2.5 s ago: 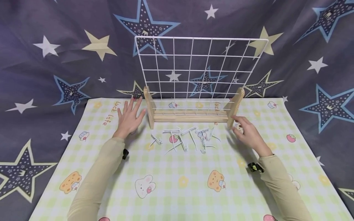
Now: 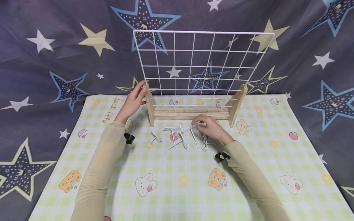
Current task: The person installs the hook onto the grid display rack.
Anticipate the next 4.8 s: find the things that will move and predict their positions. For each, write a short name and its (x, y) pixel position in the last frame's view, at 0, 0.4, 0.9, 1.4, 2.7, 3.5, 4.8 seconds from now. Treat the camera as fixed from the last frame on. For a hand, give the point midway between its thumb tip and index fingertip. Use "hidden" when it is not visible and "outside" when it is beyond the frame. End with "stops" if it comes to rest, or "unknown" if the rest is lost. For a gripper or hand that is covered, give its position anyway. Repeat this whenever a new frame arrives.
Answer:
white metal hook: (191, 130) (191, 130) (190, 130) (192, 129) (194, 109) (196, 97) (194, 98)
right hand: (189, 125) (187, 125) (187, 127) (189, 123) (194, 106) (195, 97) (195, 104)

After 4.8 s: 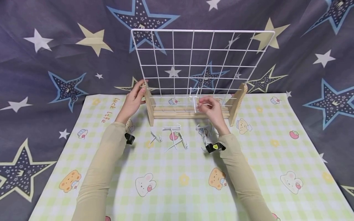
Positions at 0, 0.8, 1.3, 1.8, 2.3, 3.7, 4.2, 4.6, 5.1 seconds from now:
right hand: (195, 103) (194, 113) (188, 119) (181, 124) (175, 131) (182, 136) (180, 136) (179, 137) (176, 138)

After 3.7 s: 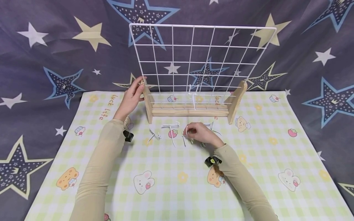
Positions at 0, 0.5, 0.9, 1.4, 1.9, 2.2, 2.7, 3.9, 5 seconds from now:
white metal hook: (184, 136) (183, 136) (180, 138) (178, 138) (178, 139) (178, 139) (176, 140) (174, 139) (180, 133)
right hand: (181, 134) (179, 134) (178, 135) (175, 136) (180, 136) (180, 137) (174, 138) (171, 136) (176, 129)

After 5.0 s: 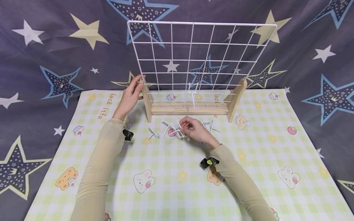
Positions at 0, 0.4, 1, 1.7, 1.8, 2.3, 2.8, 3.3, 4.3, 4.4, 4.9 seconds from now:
white metal hook: (180, 131) (185, 127) (189, 124) (195, 120) (196, 119) (203, 113) (208, 103) (212, 91) (210, 82) (210, 84) (209, 86)
right hand: (176, 127) (182, 124) (187, 121) (193, 117) (194, 116) (201, 111) (206, 102) (211, 89) (209, 81) (208, 82) (207, 86)

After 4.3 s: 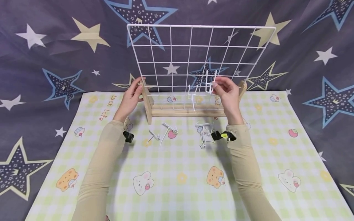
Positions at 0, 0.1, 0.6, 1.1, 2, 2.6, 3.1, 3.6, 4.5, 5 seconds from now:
white metal hook: (203, 127) (203, 127) (203, 127) (203, 127) (203, 127) (203, 127) (203, 127) (204, 126) (207, 120) (210, 118)
right hand: (209, 83) (208, 84) (207, 88) (207, 94) (203, 108) (204, 116) (200, 120) (199, 124) (205, 119) (209, 117)

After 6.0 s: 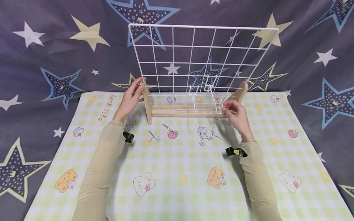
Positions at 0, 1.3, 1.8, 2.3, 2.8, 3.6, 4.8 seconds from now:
white metal hook: (220, 108) (220, 98) stops
right hand: (218, 107) (219, 100) (216, 111) (212, 122) (209, 130) (209, 131) (213, 126)

